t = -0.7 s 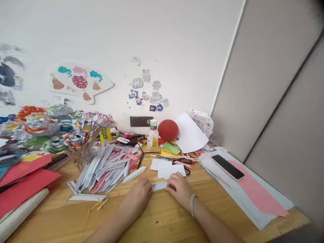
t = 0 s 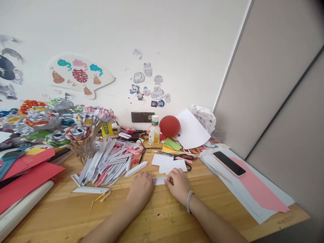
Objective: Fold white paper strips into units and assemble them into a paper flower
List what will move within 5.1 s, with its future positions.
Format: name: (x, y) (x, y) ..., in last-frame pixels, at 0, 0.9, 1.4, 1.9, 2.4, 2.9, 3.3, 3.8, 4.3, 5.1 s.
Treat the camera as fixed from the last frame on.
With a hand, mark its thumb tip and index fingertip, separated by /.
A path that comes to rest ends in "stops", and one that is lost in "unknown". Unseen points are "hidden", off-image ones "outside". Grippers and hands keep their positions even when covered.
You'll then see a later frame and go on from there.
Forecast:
folded white paper strip: (160, 181) (161, 180) (162, 181) (160, 181) (159, 183) (160, 182) (162, 182) (163, 183) (163, 186) (133, 163)
left hand: (152, 179)/(151, 182) (156, 185)/(155, 188) (155, 186)/(156, 189) (154, 183)/(154, 188) (151, 178)/(151, 181) (163, 196)/(162, 178) (160, 191)/(162, 178) (156, 183)/(155, 189) (158, 186)/(157, 195) (134, 167)/(136, 170)
right hand: (167, 180)/(168, 183) (168, 181)/(169, 181) (167, 181)/(163, 180) (164, 181)/(165, 184) (165, 182)/(162, 182) (165, 188)/(161, 179) (168, 182)/(167, 180) (167, 184)/(167, 183) (166, 186)/(165, 189) (174, 173)/(169, 175)

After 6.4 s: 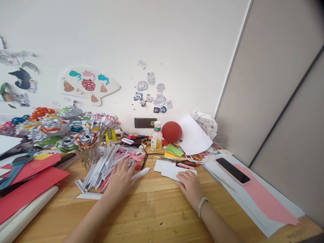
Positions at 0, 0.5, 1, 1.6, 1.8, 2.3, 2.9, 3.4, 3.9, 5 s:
small white paper piece: (187, 174) (190, 173) (166, 192) (162, 196) (163, 198) (163, 193) (162, 193) (162, 193) (162, 193) (165, 194)
left hand: (137, 174)/(135, 164) (136, 178)/(140, 171) (161, 191)/(164, 196) (150, 195)/(153, 198) (155, 201)/(155, 200) (164, 211)/(168, 199) (163, 209)/(167, 198) (164, 211)/(168, 198) (166, 212)/(168, 197) (153, 205)/(157, 195)
right hand: (180, 180)/(177, 178) (187, 173)/(183, 176) (172, 187)/(169, 187) (169, 198)/(168, 203) (170, 201)/(169, 204) (170, 196)/(168, 196) (170, 195)/(167, 194) (171, 192)/(167, 194) (169, 194)/(167, 194) (173, 200)/(170, 191)

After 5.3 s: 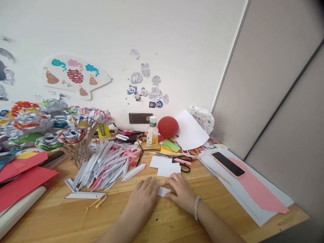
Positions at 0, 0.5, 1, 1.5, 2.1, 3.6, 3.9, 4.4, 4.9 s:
small white paper piece: (161, 191) (158, 194) (156, 194) (159, 189) (160, 185) (159, 184) (156, 195) (156, 190) (157, 190)
left hand: (153, 193)/(158, 188) (156, 197)/(160, 200) (153, 210)/(158, 216) (158, 199)/(158, 203) (159, 191)/(156, 193) (149, 178)/(147, 174) (153, 190)/(160, 183) (153, 183)/(153, 174) (151, 197)/(154, 201)
right hand: (165, 196)/(164, 187) (167, 191)/(163, 195) (161, 206)/(163, 205) (163, 199)/(165, 197) (162, 193)/(165, 192) (162, 199)/(162, 187) (165, 198)/(160, 190) (157, 199)/(157, 201) (162, 197)/(162, 199)

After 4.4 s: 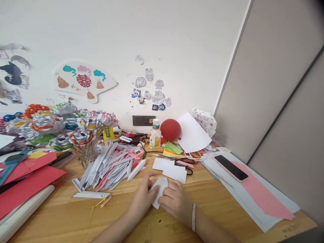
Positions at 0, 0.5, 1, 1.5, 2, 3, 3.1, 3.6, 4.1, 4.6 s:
small white paper piece: (159, 192) (161, 191) (161, 190) (162, 189) (162, 189) (163, 190) (164, 190) (166, 193) (164, 187) (164, 185)
left hand: (156, 185)/(157, 175) (154, 198)/(157, 202) (159, 196)/(158, 201) (161, 194)/(158, 197) (160, 195)/(157, 197) (153, 190)/(159, 181) (154, 191)/(160, 186) (157, 193)/(161, 193) (158, 190)/(157, 194) (157, 186)/(156, 194)
right hand: (161, 200)/(161, 202) (165, 199)/(165, 201) (165, 197)/(167, 196) (164, 195)/(167, 195) (163, 203)/(167, 193) (169, 198)/(167, 188) (172, 195)/(169, 189) (169, 205)/(167, 190) (170, 192)/(172, 193) (171, 188)/(171, 190)

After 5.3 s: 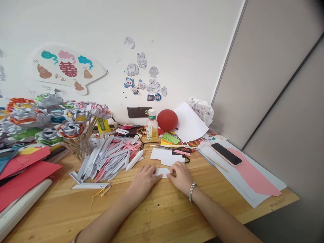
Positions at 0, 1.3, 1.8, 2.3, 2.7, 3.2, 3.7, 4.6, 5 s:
small white paper piece: (163, 173) (158, 181) (159, 178) stops
left hand: (157, 178)/(162, 175) (151, 184)/(151, 176) (153, 181)/(152, 182) (152, 179)/(152, 183) (152, 178)/(151, 182) (153, 177)/(152, 181) (151, 178)/(149, 179) (153, 177)/(156, 176) (157, 179)/(158, 179)
right hand: (169, 174)/(171, 175) (167, 181)/(165, 180) (166, 179)/(166, 181) (167, 179)/(167, 180) (166, 177)/(168, 178) (167, 176)/(167, 178) (169, 175)/(169, 172) (164, 177)/(162, 175) (164, 175)/(163, 177)

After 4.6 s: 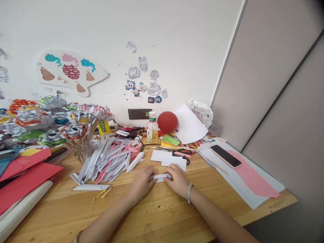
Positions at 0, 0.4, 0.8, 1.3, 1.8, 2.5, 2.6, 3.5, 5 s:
small white paper piece: (160, 178) (159, 179) (162, 180) (159, 180) (160, 179) (162, 177) (160, 176) (159, 187) hidden
left hand: (153, 179)/(157, 178) (158, 181)/(159, 181) (160, 178)/(157, 189) (158, 182)/(158, 181) (159, 179)/(158, 180) (157, 174)/(154, 180) (155, 173)/(153, 180) (152, 187)/(156, 192) (125, 166)/(123, 152)
right hand: (165, 179)/(163, 177) (164, 177)/(164, 178) (164, 177)/(164, 182) (165, 180)/(161, 183) (164, 180)/(160, 173) (165, 177)/(167, 178) (167, 176)/(166, 177) (163, 186)/(159, 186) (178, 172)/(173, 160)

